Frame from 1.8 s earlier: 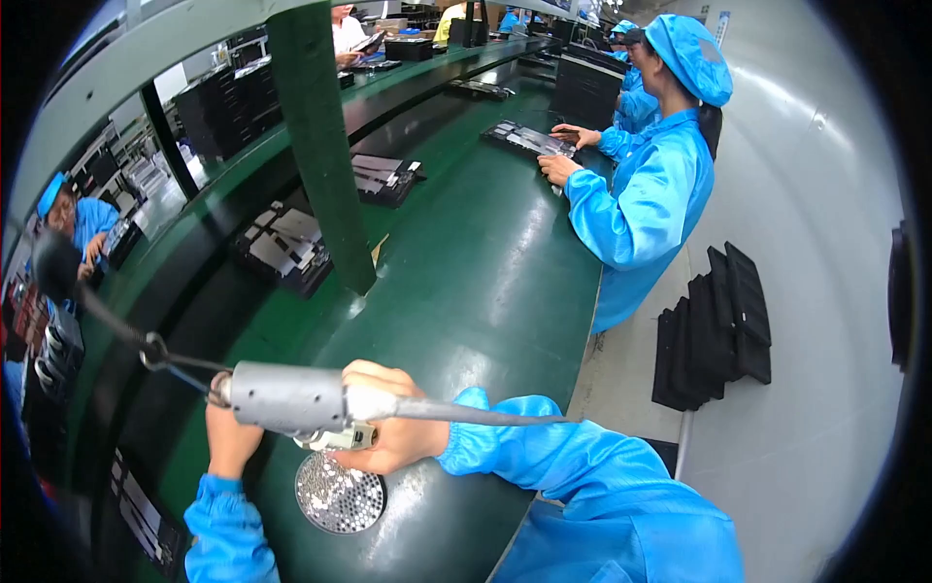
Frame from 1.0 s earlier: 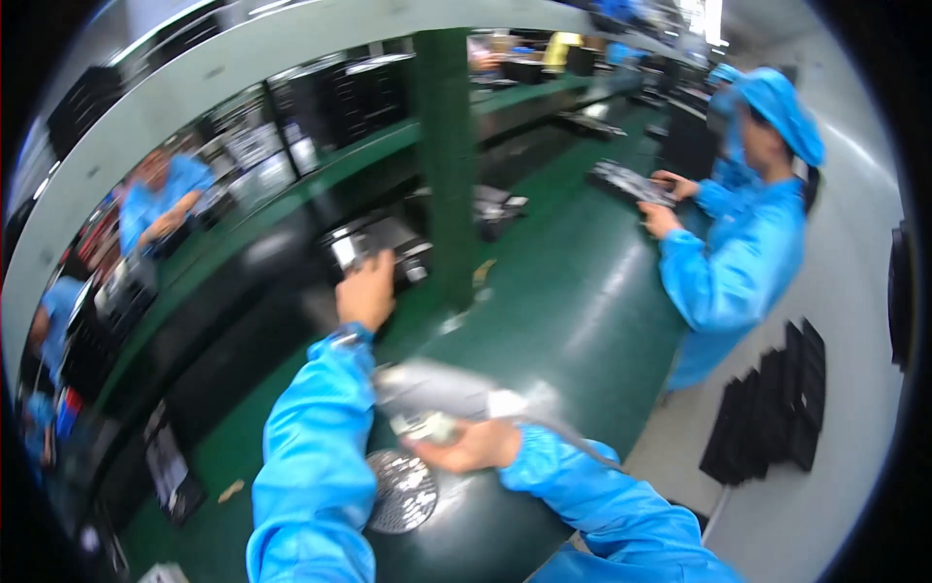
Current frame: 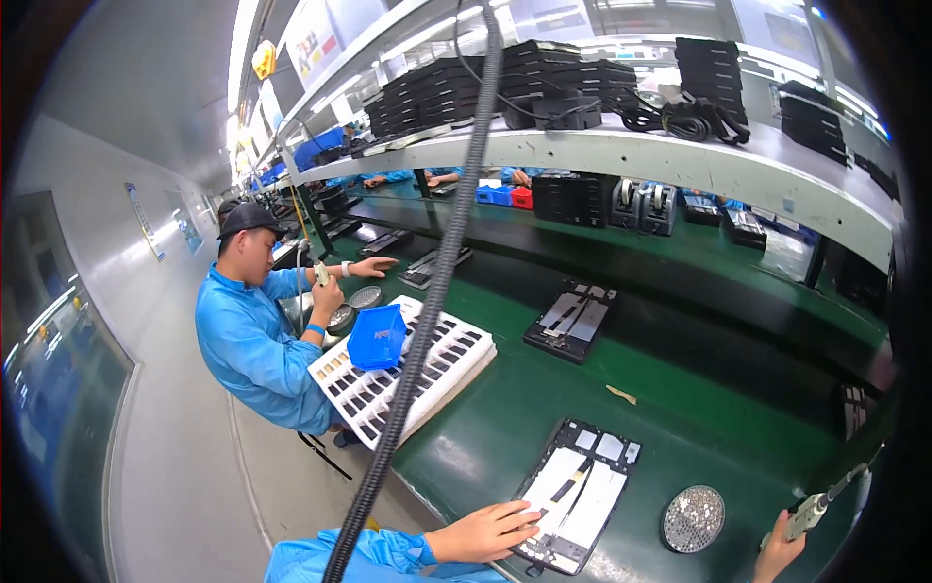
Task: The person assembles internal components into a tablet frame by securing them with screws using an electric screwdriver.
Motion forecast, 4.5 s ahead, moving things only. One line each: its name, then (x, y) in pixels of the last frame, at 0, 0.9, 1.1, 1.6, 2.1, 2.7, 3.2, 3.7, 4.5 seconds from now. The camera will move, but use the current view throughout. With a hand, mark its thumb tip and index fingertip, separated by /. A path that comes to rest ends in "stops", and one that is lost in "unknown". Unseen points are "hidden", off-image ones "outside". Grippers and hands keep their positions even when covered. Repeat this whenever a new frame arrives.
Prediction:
electric screwdriver: (804, 517) (807, 520) (802, 518) (792, 528) (747, 524) (720, 523) (702, 519) (701, 520) (739, 492)
black tablet frame with silver plate: (578, 493) (626, 491) (646, 449) (645, 461) (641, 470) (637, 475) (637, 481) stops
left hand: (515, 543)/(535, 526) (587, 559)/(601, 540) (592, 533)/(607, 512) (585, 534)/(602, 516) (621, 549)/(637, 535) (618, 552)/(629, 543) (629, 545)/(641, 530) (630, 545)/(638, 532) (618, 543)/(635, 542)
right hand: (782, 512)/(799, 502) (790, 516)/(791, 517) (777, 510)/(802, 492) (767, 516)/(789, 491) (720, 526)/(747, 495) (693, 541)/(717, 503) (672, 537)/(699, 507) (663, 537)/(688, 514) (713, 498)/(738, 475)

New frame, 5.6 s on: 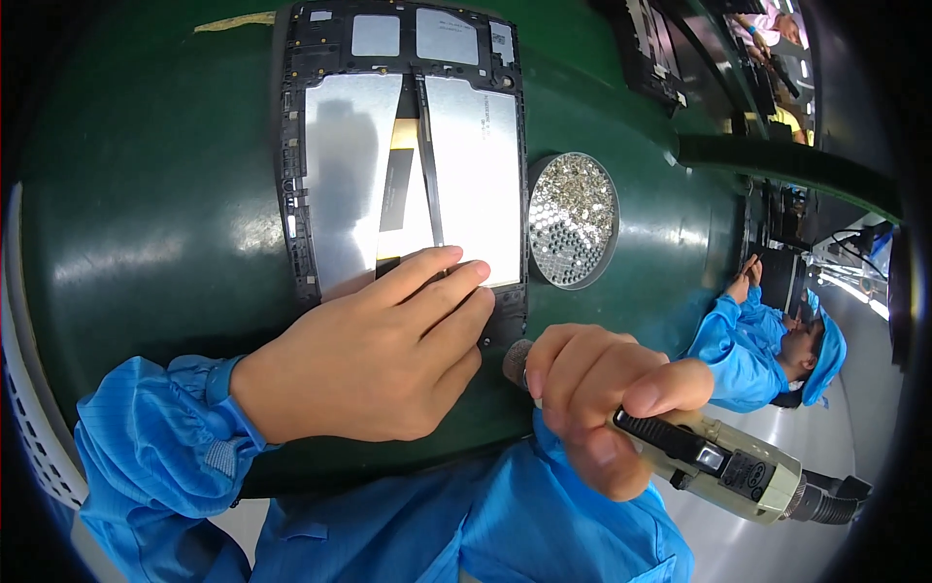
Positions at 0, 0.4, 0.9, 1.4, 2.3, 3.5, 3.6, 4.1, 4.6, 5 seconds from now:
electric screwdriver: (706, 459) (696, 465) (739, 418) (749, 365) (742, 308) (745, 300) (746, 298) (742, 308) (757, 308) (770, 310)
black tablet frame with silver plate: (405, 175) (407, 171) (419, 184) (479, 199) outside outside stops
black tablet frame with silver plate: (651, 51) (651, 51) (651, 51) (651, 51) (651, 51) (439, 210) (429, 210) (464, 255) (419, 209) (430, 163)
left hand: (449, 359)/(452, 343) (452, 360)/(455, 345) (447, 359)/(451, 343) (414, 365)/(447, 348) (349, 1)/outside (318, 364)/(371, 302) (332, 373)/(377, 305) (427, 361)/(449, 341) (416, 371)/(434, 341) (450, 350)/(471, 318)
right hand: (584, 440)/(644, 398) (562, 436)/(620, 400) (665, 410)/(723, 347) (709, 347)/(745, 296) (698, 278)/(728, 245) (716, 271)/(731, 243) (715, 268)/(729, 238) (711, 280)/(728, 249) (726, 280)/(742, 243) (735, 276)/(756, 230)

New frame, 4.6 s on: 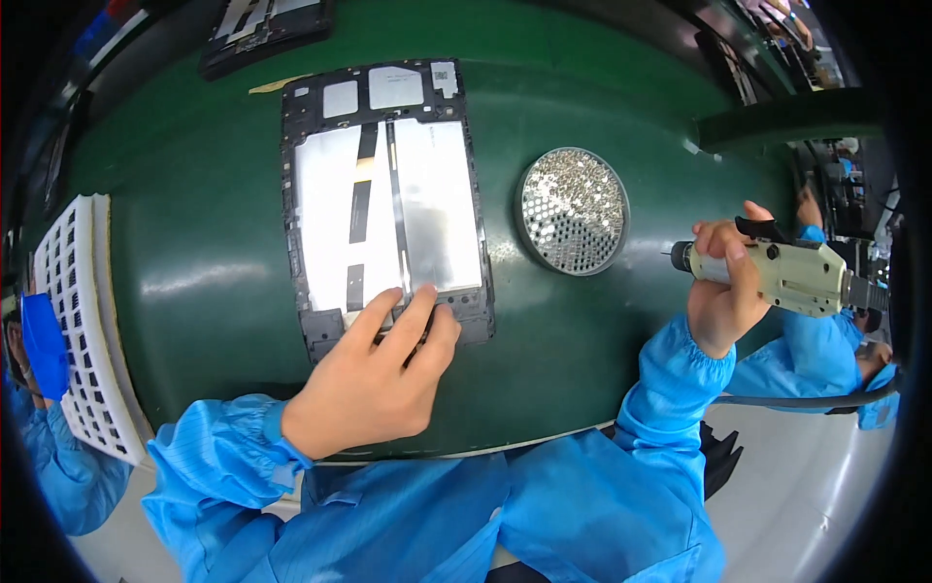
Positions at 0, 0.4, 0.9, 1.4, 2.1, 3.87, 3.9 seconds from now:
electric screwdriver: (779, 274) (775, 259) (714, 216) (711, 218) (603, 364) (636, 403) (634, 402)
black tablet frame with silver plate: (386, 207) (394, 178) (398, 181) (400, 182) (402, 191) (395, 185) (395, 185)
left hand: (424, 358)/(435, 328) (448, 336)/(465, 307) (459, 330)/(484, 310) (458, 337)/(467, 323) (457, 332)/(455, 320) (465, 340)/(469, 324) (464, 340)/(468, 324)
right hand: (735, 247)/(750, 204) (720, 226)/(740, 173) (629, 199)/(657, 152) (625, 203)/(660, 152) (515, 381)/(562, 316) (568, 424)/(626, 350) (565, 425)/(623, 351)

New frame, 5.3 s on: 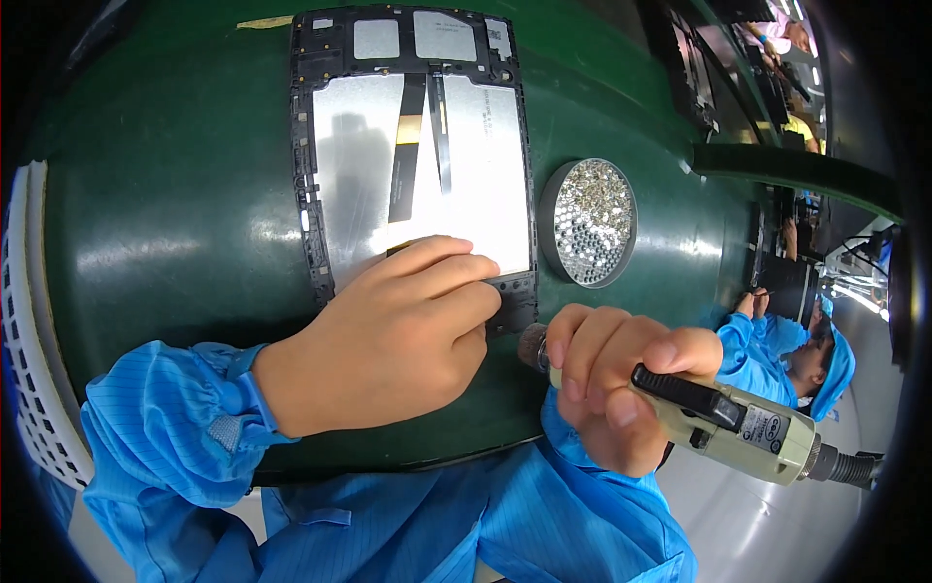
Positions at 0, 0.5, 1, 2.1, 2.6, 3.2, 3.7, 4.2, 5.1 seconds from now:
electric screwdriver: (706, 418) (702, 419) hidden (702, 433) (765, 353) (757, 288) (735, 261) (724, 272) (749, 276)
black tablet frame with silver plate: (415, 168) (414, 170) (409, 171) (406, 172) (422, 175) outside outside stops
black tablet frame with silver plate: (687, 76) (687, 76) (687, 76) (687, 76) (687, 76) (687, 76) (687, 76) (771, 79) (431, 218)
left hand: (466, 345)/(465, 334) (469, 347)/(465, 337) (468, 346)/(466, 337) (470, 351)/(473, 336) (458, 360)/(462, 337) (281, 99)/(316, 67) (585, 67)/(604, 21) (559, 45)/(603, 24) (433, 373)/(457, 342)

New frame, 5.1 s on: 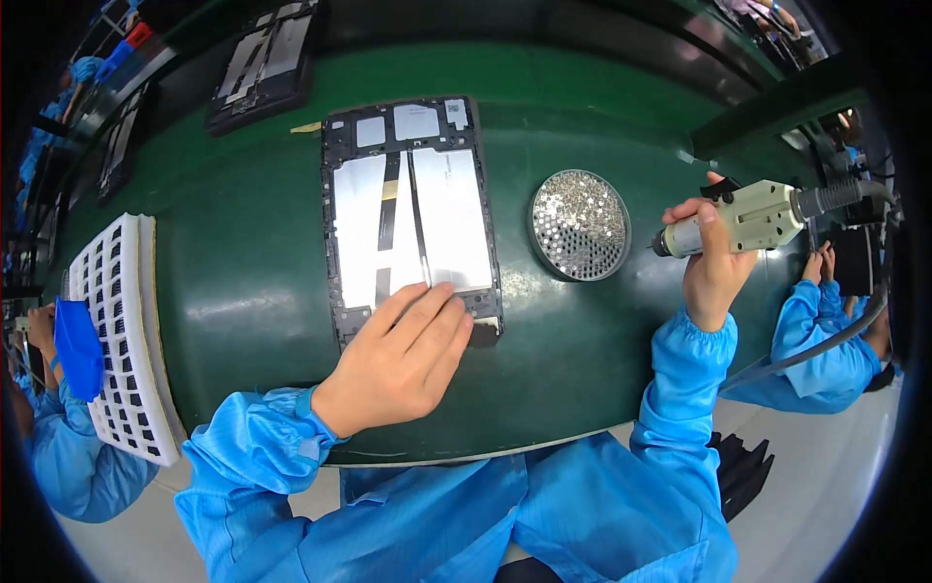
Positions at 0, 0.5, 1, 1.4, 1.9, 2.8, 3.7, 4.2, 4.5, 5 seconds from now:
electric screwdriver: (746, 220) (751, 216) (714, 221) (678, 195) (673, 198) (618, 287) (672, 204) stops
black tablet frame with silver plate: (411, 222) (409, 217) (417, 184) (412, 182) (413, 188) (411, 198) (411, 189) stops
left hand: (449, 354)/(464, 325) (458, 349)/(467, 318) (473, 323)/(500, 299) (475, 321)/(503, 303) (480, 319)/(503, 304) (483, 319)/(498, 303) (477, 318)/(498, 304) (477, 319)/(496, 304) (471, 331)/(474, 314) (468, 331)/(474, 319)
right hand: (705, 206)/(709, 175) (717, 198)/(717, 169) (635, 210)/(657, 160) (612, 201)/(633, 153) (604, 202)/(626, 155) (570, 305)/(590, 248) (622, 199)/(643, 147) (608, 193)/(631, 148) stops

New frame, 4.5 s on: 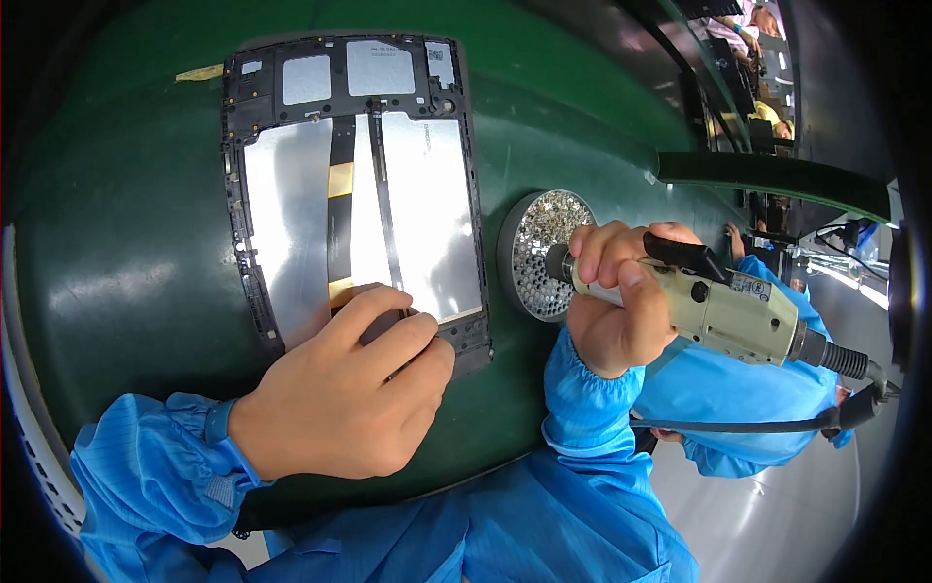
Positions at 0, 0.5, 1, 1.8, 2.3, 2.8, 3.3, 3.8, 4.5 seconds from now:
electric screwdriver: (702, 303) (701, 303) (672, 466) (637, 509) (718, 446) (742, 318) (702, 291) (677, 263) (673, 263)
black tablet frame with silver plate: (357, 201) (353, 201) (347, 221) (318, 238) (354, 237) (385, 232) outside outside outside
left hand: (424, 389)/(430, 372) (421, 390)/(430, 379) (416, 398)/(423, 382) (422, 399)/(419, 383) (410, 390)/(420, 379) (392, 396)/(412, 380) (319, 64)/(356, 26) (355, 82)/(391, 33) (383, 124)/(400, 100)
right hand: (629, 268)/(669, 218) (630, 268)/(668, 224) (582, 464)/(657, 400) (512, 471)/(567, 443) (650, 431)/(704, 374) (710, 293)/(729, 258) (662, 268)/(686, 246) (655, 262)/(674, 238) (648, 261)/(676, 231)

